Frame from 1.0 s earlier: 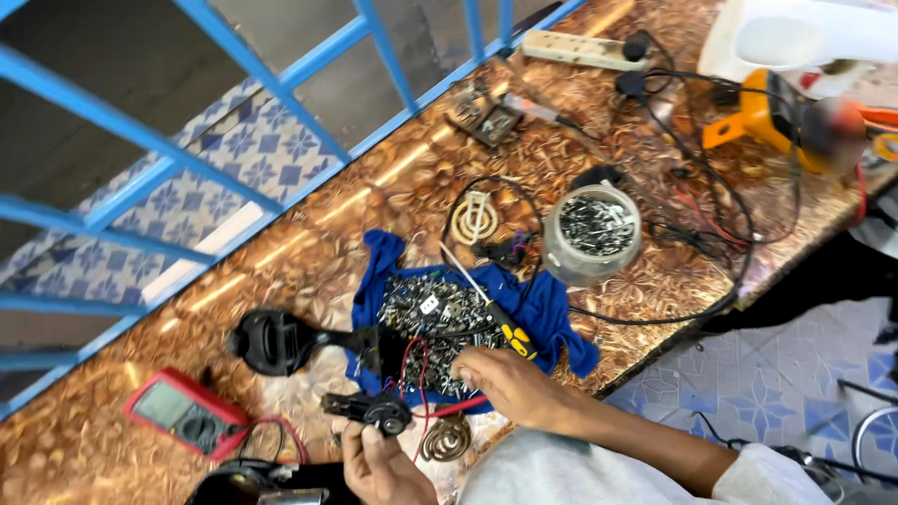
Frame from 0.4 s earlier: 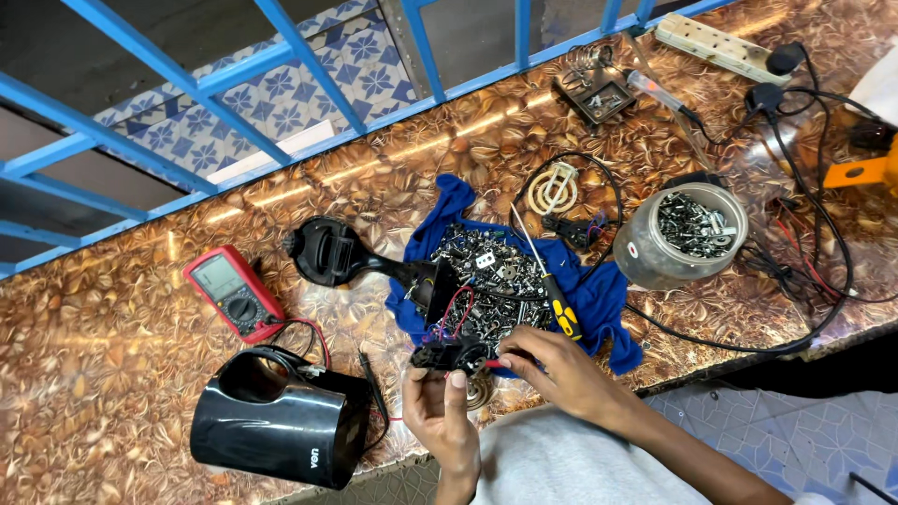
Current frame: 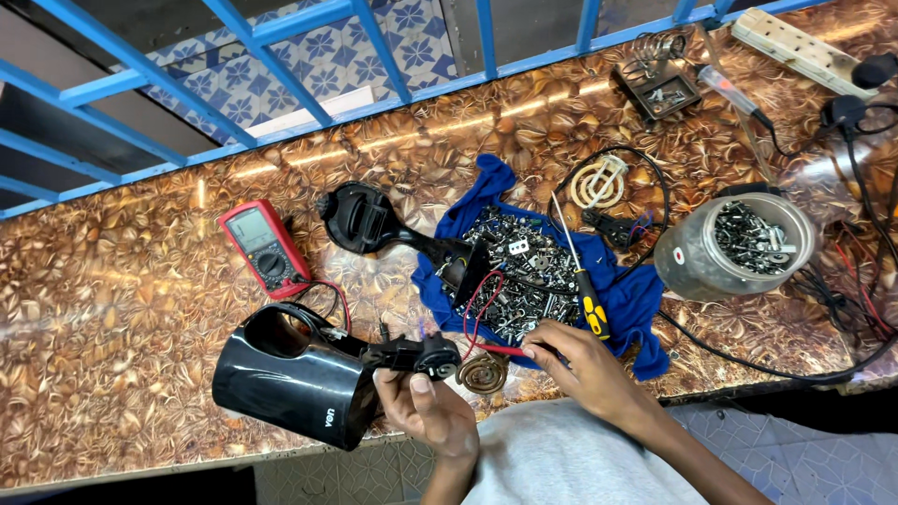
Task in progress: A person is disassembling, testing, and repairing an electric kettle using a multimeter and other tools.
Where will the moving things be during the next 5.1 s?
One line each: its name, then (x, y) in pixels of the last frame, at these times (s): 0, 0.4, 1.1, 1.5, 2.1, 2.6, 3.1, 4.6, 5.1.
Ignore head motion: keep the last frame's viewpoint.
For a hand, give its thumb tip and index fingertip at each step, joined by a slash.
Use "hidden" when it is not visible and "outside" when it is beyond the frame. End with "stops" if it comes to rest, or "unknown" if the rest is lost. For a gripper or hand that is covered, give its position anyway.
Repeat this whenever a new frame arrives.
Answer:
black kettle thermostat connector: (415, 356) (466, 352) (481, 335) (481, 331) (477, 331) (478, 331) (460, 331) (469, 331) (469, 327)
left hand: (419, 380)/(404, 356) (453, 367)/(461, 351) (465, 346)/(473, 334) (465, 344)/(472, 334) (459, 344)/(467, 335) (459, 344)/(467, 334) (445, 344)/(448, 334) (452, 344)/(456, 335) (452, 341)/(457, 339)

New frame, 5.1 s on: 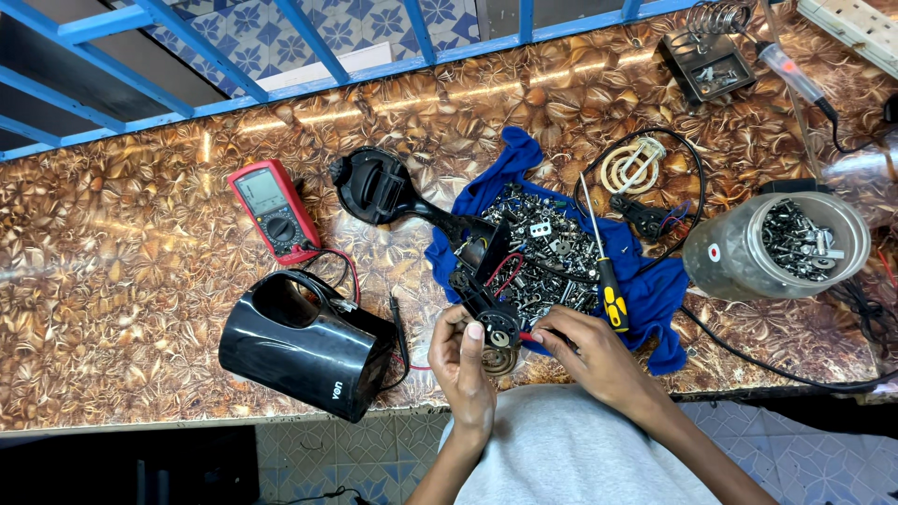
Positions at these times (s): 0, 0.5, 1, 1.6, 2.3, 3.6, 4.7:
black kettle thermostat connector: (488, 311) (488, 312) (487, 311) (488, 311) (489, 311) (570, 324) (688, 341)
left hand: (470, 325)/(475, 323) (470, 325)/(475, 322) (469, 325)/(472, 315) (470, 325)/(472, 313) (471, 324)/(475, 316) (562, 334)/(558, 325) (665, 186)/(628, 163)
right hand: (537, 335)/(534, 338) (535, 336)/(533, 339) (534, 335)/(531, 338) (534, 336)/(530, 339) (531, 336)/(530, 341) (579, 348)/(562, 299) (681, 361)/(681, 370)

